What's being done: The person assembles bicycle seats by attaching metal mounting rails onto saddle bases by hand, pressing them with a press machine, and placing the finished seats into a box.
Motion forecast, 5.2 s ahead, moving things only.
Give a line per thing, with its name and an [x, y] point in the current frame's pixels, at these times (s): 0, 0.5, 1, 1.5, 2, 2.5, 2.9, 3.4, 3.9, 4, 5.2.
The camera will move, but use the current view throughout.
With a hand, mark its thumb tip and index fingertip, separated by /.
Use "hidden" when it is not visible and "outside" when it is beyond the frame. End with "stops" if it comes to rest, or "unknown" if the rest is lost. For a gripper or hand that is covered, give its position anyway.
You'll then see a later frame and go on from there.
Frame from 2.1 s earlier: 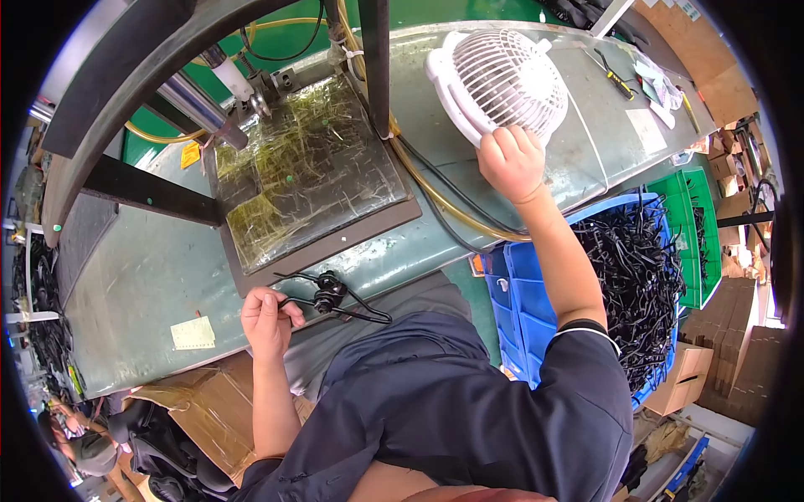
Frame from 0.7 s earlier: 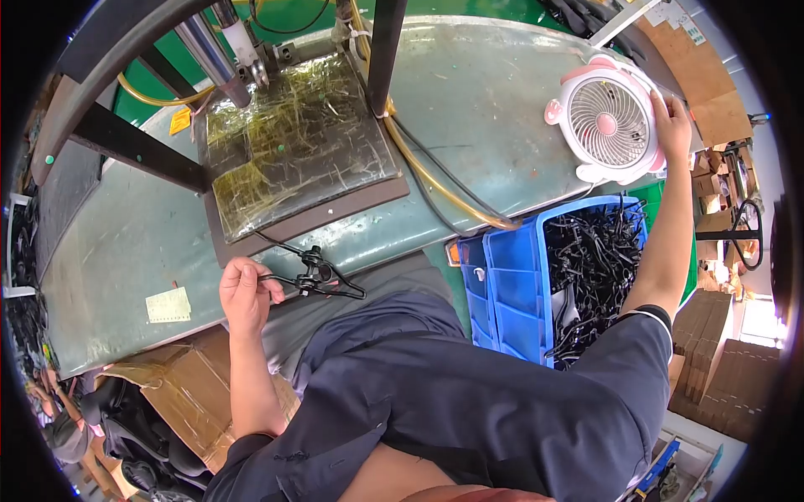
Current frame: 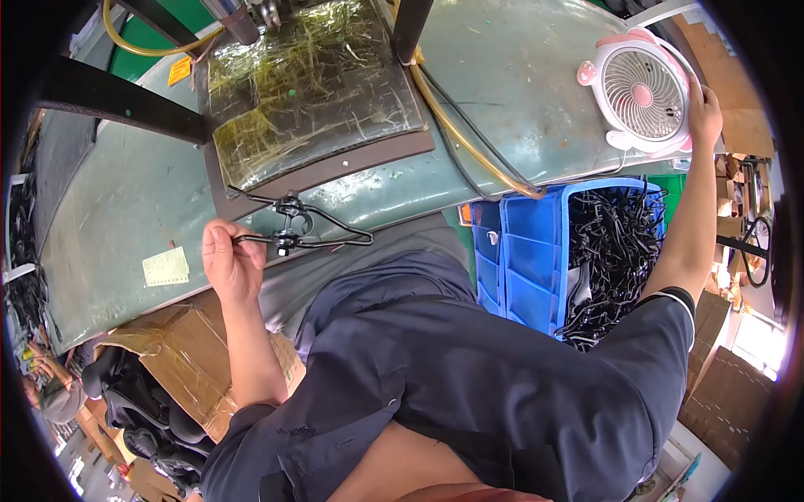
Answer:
pink and white desk fan: [641, 94] [589, 43] [547, 62] [620, 84] [626, 64] [641, 86] stops
black metal seat rail with clamp: [289, 223] [299, 219] [302, 221] [303, 222] [303, 221] [302, 223] [302, 222] [311, 218] [285, 249] [261, 262] [286, 181]
left hand: [211, 229]/[229, 231] [220, 218]/[237, 221] [224, 218]/[241, 222] [225, 219]/[240, 223] [222, 216]/[239, 220] [222, 219]/[239, 223] [222, 218]/[239, 222] [225, 225]/[237, 226] [243, 278]/[252, 274] [226, 292]/[234, 285] [261, 194]/[266, 195]
right hand: [690, 76]/[694, 86] [589, 60]/[613, 60] [551, 111]/[579, 108] [673, 63]/[682, 65] [677, 47]/[682, 56] [690, 68]/[693, 71] [689, 69]/[693, 71] [591, 62]/[592, 50] [298, 268]/[267, 210] [278, 266]/[241, 231] [302, 158]/[309, 166]

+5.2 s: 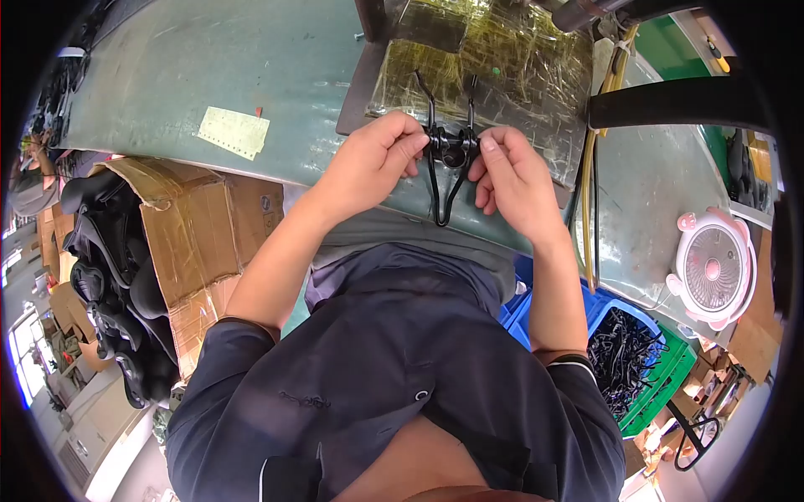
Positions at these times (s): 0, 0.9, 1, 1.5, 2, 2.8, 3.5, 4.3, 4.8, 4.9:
black metal seat rail with clamp: [451, 147] [442, 133] [462, 137] [542, 176] [534, 192] [497, 252] [473, 233] [472, 218] [494, 139] [518, 83]
black bicycle saddle: hidden hidden hidden [126, 260] [310, 127] [454, 187] [436, 188] [435, 185] [491, 173] [502, 126]
left hand: [418, 139]/[419, 143] [263, 153]/[250, 133] [171, 168]/[162, 159] [111, 250]/[119, 251] [320, 177]/[331, 180] [422, 138]/[419, 107] [392, 114]/[409, 113] [403, 114]/[416, 117] [463, 142]/[467, 126] [470, 114]/[467, 98]
right hand: [483, 142]/[478, 150] [413, 138]/[479, 84] [438, 145]/[484, 84] [509, 181]/[540, 130] [499, 203]/[553, 139] [464, 246]/[477, 193] [446, 230]/[443, 178] [448, 225]/[438, 170] [518, 179]/[521, 110] [541, 137]/[605, 84]

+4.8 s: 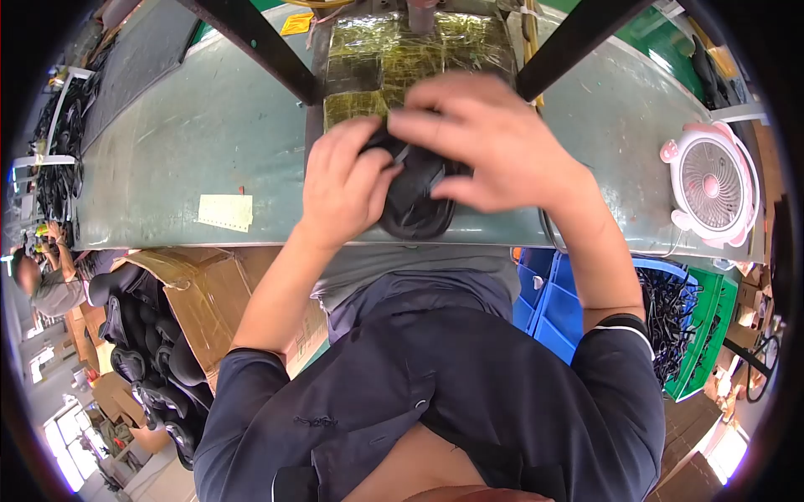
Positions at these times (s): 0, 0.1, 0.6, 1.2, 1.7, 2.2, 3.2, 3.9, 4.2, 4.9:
black metal seat rail with clamp: [408, 153] [421, 95] [426, 49] [419, 51] [595, 139] hidden hidden hidden hidden hidden
black bicycle saddle: [417, 182] [429, 138] [451, 93] [428, 106] [617, 157] hidden hidden hidden hidden hidden
left hand: [393, 165]/[386, 151] [393, 139]/[382, 128] [413, 81]/[397, 88] [400, 98]/[375, 64] [402, 275]/[369, 95] unknown
right hand: [443, 178]/[407, 121] [445, 133]/[482, 57] [440, 77]/[452, 59] [454, 80]/[473, 56] [591, 172]/[598, 163] [618, 61]/[625, 49] unknown

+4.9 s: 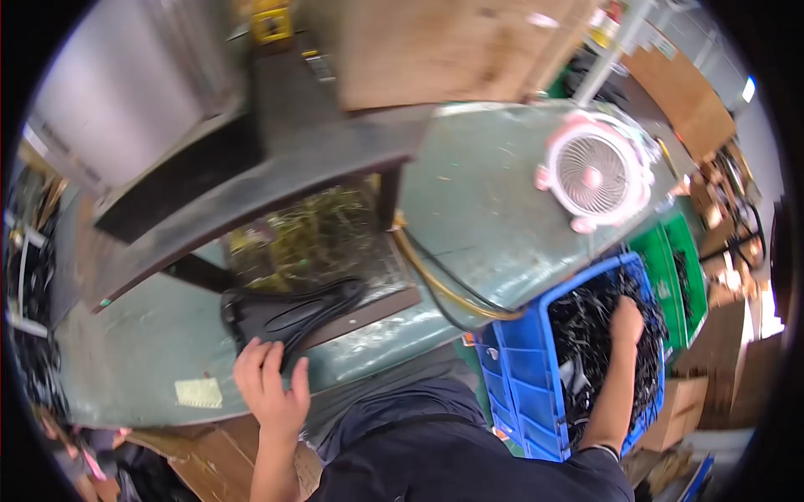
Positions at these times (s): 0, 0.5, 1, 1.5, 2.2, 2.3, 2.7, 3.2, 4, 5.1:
black bicycle saddle: [286, 314] [287, 321] [287, 321] [287, 321] [283, 321] [286, 321] [332, 343] [329, 354] stops
black metal seat rail with clamp: hidden hidden hidden [576, 397] [488, 254] [490, 255] [490, 256] [361, 368] [358, 374] [331, 356]
left hand: [298, 364]/[278, 348] outside outside outside [240, 314]/[223, 288] [245, 311]/[230, 284] [281, 338]/[268, 321] [264, 339]/[271, 325] [263, 338]/[270, 326] [307, 368]/[278, 347]
right hand: [623, 307]/[622, 305] [662, 315]/[662, 313] [596, 351]/[603, 356] [578, 400]/[586, 402] [502, 263]/[497, 248] [498, 261]/[504, 236] [467, 265]/[477, 235] [351, 377]/[329, 344] [351, 380]/[327, 347] [347, 363]/[299, 344]

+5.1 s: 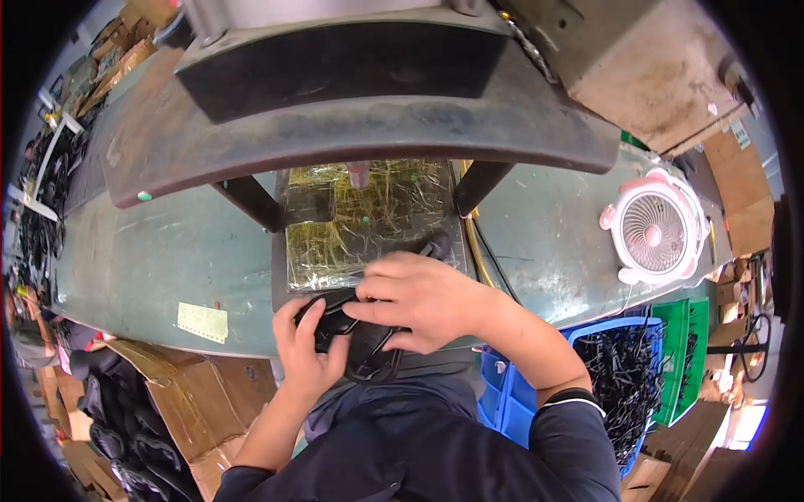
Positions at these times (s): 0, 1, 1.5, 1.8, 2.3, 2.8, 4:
black bicycle saddle: [371, 326] [384, 319] [383, 311] [389, 306] [390, 305] [369, 229] [479, 309]
black metal seat rail with clamp: [377, 329] [382, 302] [384, 302] [393, 302] [392, 285] [372, 198] [453, 268]
left hand: [341, 332]/[320, 303] [360, 314]/[352, 308] [373, 337]/[356, 296] [376, 339]/[364, 295] [376, 336]/[364, 334] [354, 240]/[347, 239] [392, 301]/[405, 284]
right hand: [393, 341]/[354, 308] [403, 297]/[416, 305] [403, 325]/[405, 273] [410, 325]/[413, 276] [403, 336]/[418, 297] [388, 235]/[393, 210] [463, 285]/[479, 253]

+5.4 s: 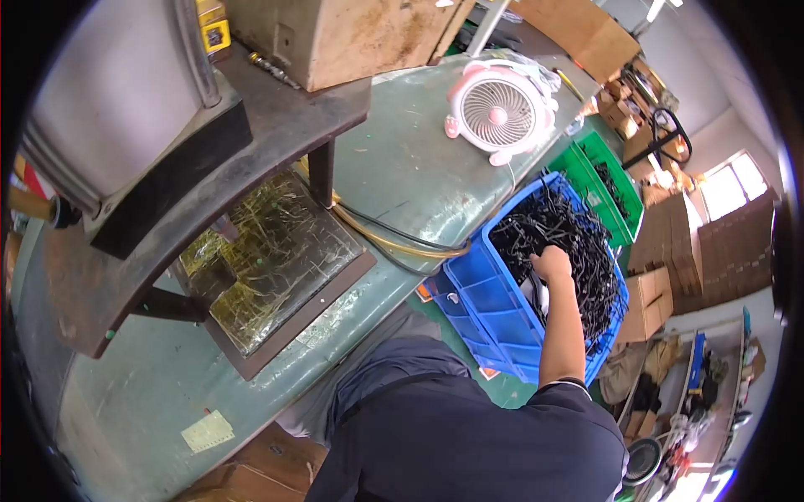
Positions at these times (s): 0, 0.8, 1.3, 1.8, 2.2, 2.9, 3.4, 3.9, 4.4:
black bicycle saddle: hidden hidden [161, 465] [206, 374] [199, 368] [199, 371] [228, 372] [263, 358] [263, 359]
black metal seat rail with clamp: hidden hidden hidden hidden hidden hidden hidden [553, 198] [499, 167]
left hand: [214, 475]/[203, 477] outside [204, 495]/[188, 485] [234, 379]/[250, 370] [175, 400]/[170, 394] [172, 367]/[151, 366] [189, 385]/[168, 378] [223, 367]/[201, 358] [221, 365]/[205, 357]
right hand: [533, 258]/[545, 258] [566, 230]/[564, 238] [587, 216]/[580, 223] [586, 233]/[579, 235] [566, 220]/[566, 216] [561, 230]/[560, 226] [597, 208]/[600, 205] [554, 197]/[560, 206] [511, 155]/[506, 146]

